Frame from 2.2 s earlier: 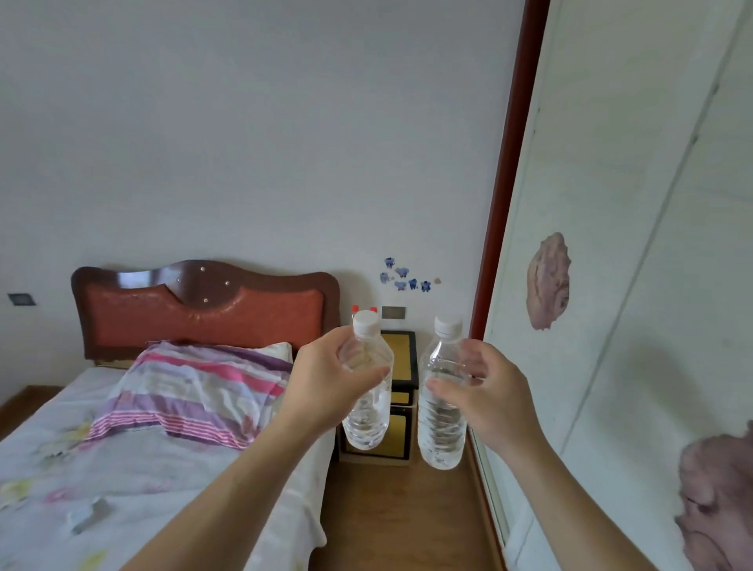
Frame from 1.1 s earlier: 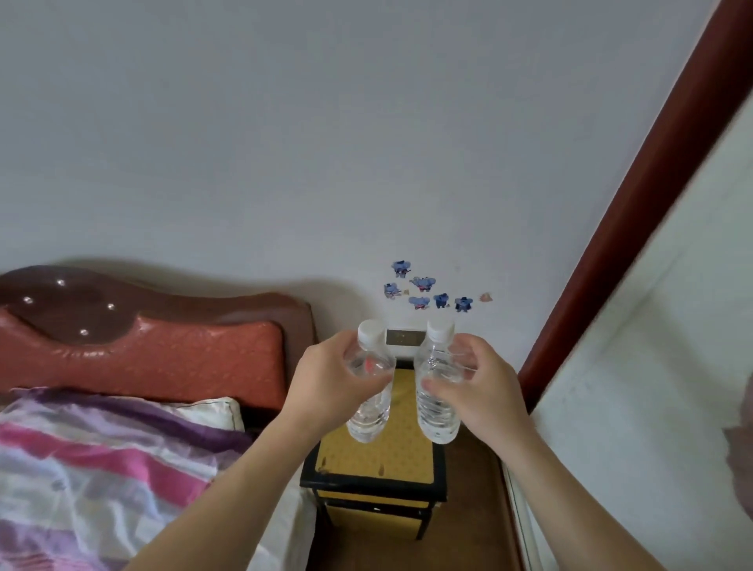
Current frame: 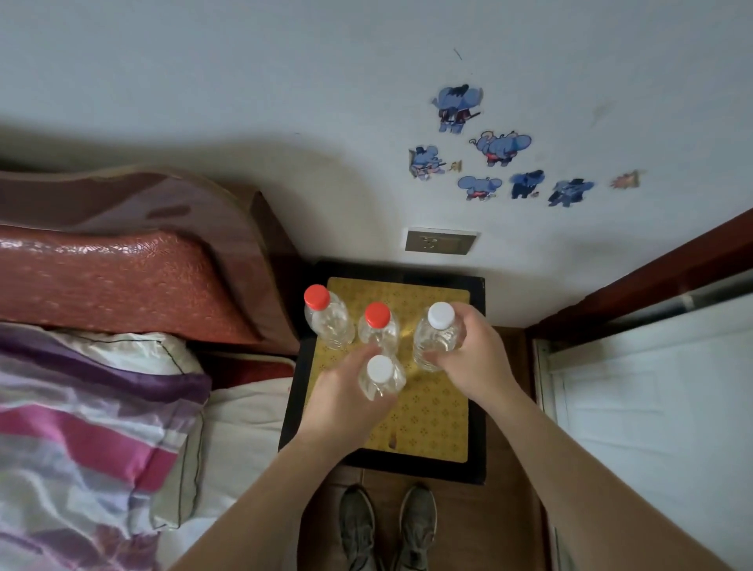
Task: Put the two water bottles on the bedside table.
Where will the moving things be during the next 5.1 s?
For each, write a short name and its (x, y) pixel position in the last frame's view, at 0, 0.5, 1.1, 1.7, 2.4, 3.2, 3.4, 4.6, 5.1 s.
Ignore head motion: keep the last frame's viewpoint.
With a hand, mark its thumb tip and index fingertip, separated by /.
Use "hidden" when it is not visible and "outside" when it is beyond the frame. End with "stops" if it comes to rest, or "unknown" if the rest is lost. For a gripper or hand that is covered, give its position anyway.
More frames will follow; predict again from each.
left hand: (393, 391)/(379, 347) (392, 398)/(376, 349) (383, 392)/(363, 335) unknown
right hand: (420, 355)/(441, 306) (429, 363)/(457, 309) (482, 373)/(489, 323) unknown

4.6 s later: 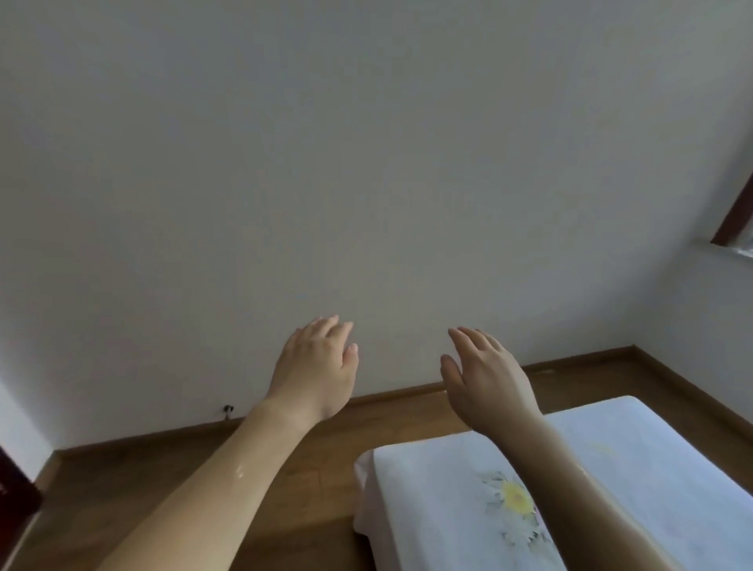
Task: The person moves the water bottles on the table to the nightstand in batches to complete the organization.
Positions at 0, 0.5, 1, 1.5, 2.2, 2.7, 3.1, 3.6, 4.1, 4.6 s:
left hand: (351, 342)/(347, 319) (328, 260)/(329, 249) (357, 215)/(359, 210) (426, 210)/(435, 206) (530, 208)/(540, 203) (606, 209)/(617, 206) (658, 208)/(669, 205) (735, 215)/(749, 215) outside outside
right hand: (448, 355)/(453, 342) (385, 269)/(392, 258) (398, 222)/(406, 215) (453, 219)/(465, 219) (553, 214)/(570, 213) (628, 215)/(646, 216) (691, 214)/(709, 212) outside outside outside

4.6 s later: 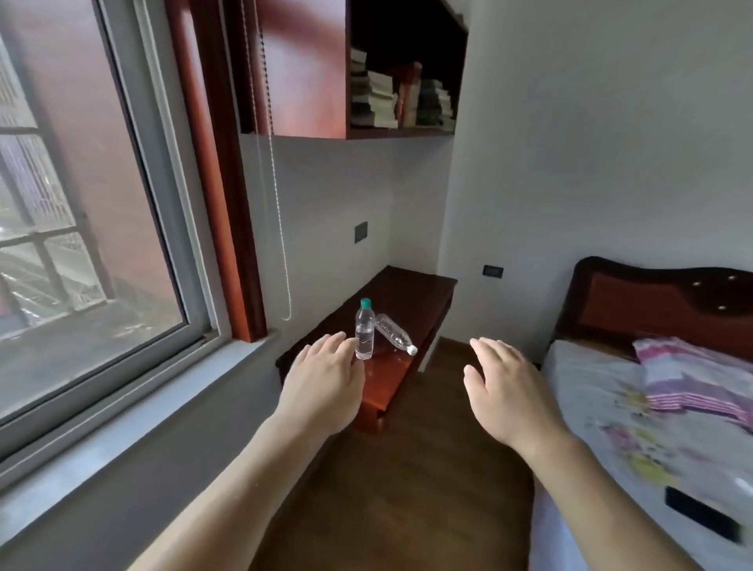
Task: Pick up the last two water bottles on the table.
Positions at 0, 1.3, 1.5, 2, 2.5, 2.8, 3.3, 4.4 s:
water bottle with green-logo white cap: (394, 334) (394, 334) (394, 334) (394, 334) (394, 334) (395, 336) (389, 345) (382, 321)
left hand: (359, 352)/(359, 332) (371, 245)/(365, 241) (356, 245)/(347, 240) (376, 280)/(346, 279) (375, 305)/(364, 304) (376, 305)/(372, 305) (373, 305)/(367, 306) (371, 309)/(360, 307)
right hand: (469, 363)/(473, 334) (416, 242)/(415, 234) (396, 238)/(392, 231) (379, 254)/(370, 250) (388, 277)/(378, 273) (393, 296)/(383, 293) (411, 338)/(397, 333) (388, 301)/(382, 293)

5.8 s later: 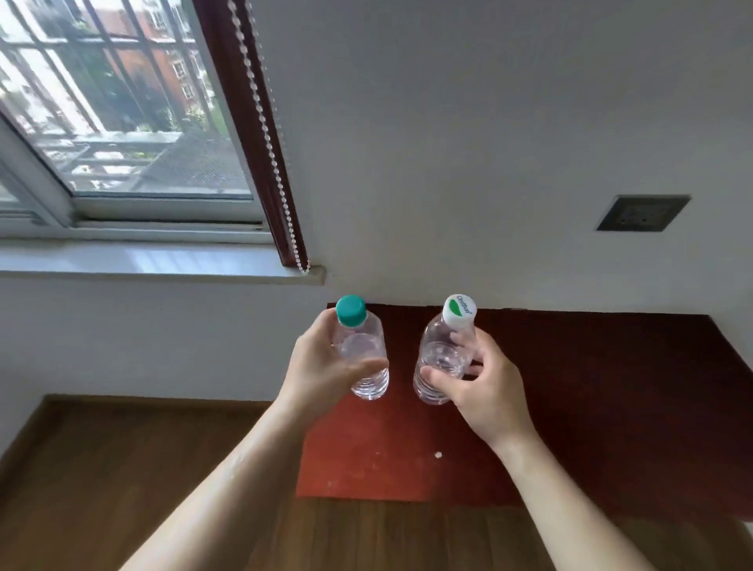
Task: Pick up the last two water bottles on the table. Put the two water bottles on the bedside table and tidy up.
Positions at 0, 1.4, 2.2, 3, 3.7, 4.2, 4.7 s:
water bottle with teal cap: (361, 350) outside hidden hidden hidden hidden hidden
water bottle with green-logo white cap: (445, 352) outside hidden hidden hidden hidden hidden
right hand: (424, 373)/(449, 330) outside unknown

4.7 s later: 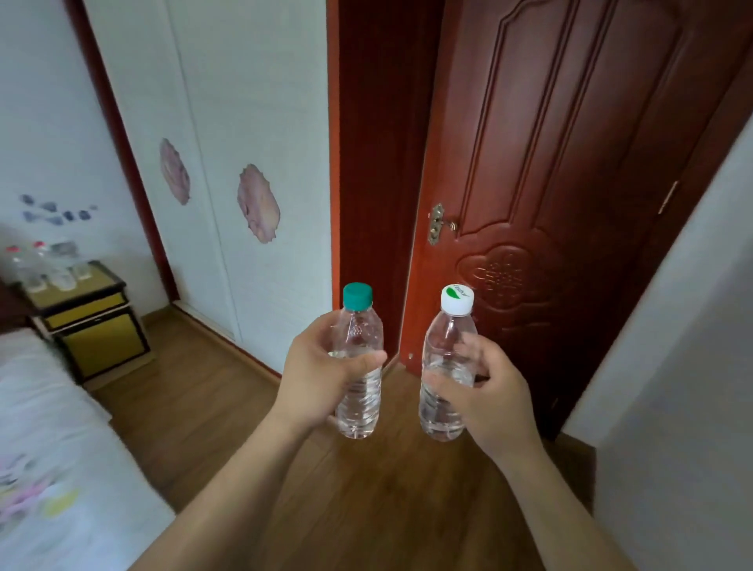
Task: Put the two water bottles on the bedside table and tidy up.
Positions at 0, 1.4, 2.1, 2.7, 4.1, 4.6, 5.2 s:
water bottle with teal cap: (358, 364) (103, 202) (42, 167) outside (29, 260) (34, 265) (32, 267)
water bottle with green-logo white cap: (448, 365) (148, 193) (90, 163) (39, 159) (76, 251) (82, 258) (81, 259)
left hand: (382, 355)/(366, 322) (115, 192)/(97, 183) (52, 159)/(35, 151) (2, 155)/outside (39, 258)/(24, 256) (44, 264)/(29, 261) (40, 264)/(24, 263)
right hand: (427, 371)/(450, 336) (140, 194)/(145, 181) (80, 162)/(90, 152) (28, 157)/(40, 149) (71, 253)/(74, 248) (76, 260)/(83, 254) (89, 245)/(88, 239)

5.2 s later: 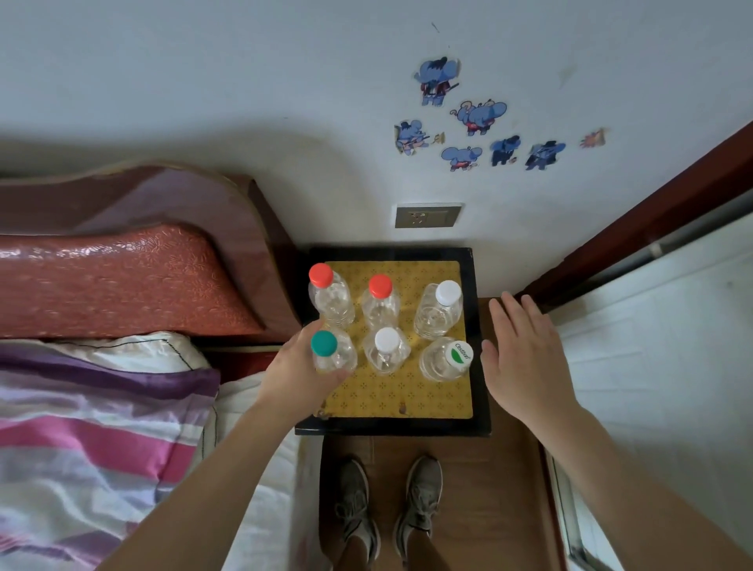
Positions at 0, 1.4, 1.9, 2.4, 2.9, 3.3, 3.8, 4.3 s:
clear water bottle with white cap: (438, 311) (438, 311) (438, 311) (435, 311) (424, 292) stops
water bottle with red cap: (332, 295) (339, 293) (349, 288) stops
water bottle with red cap: (380, 301) (371, 297) (378, 283) stops
left hand: (349, 367)/(324, 319) (329, 281)/(334, 257) (345, 272)/(349, 253) (342, 274)/(346, 256) (344, 272)/(348, 252) (344, 273)/(350, 252) (345, 278)/(347, 253) (338, 282)/(335, 245)
right hand: (486, 343)/(496, 304) (370, 288)/(368, 266) (377, 271)/(375, 249) (432, 299)/(434, 270) (424, 272)/(422, 257) (423, 274)/(418, 259) (423, 273)/(419, 254) (422, 274)/(420, 246)

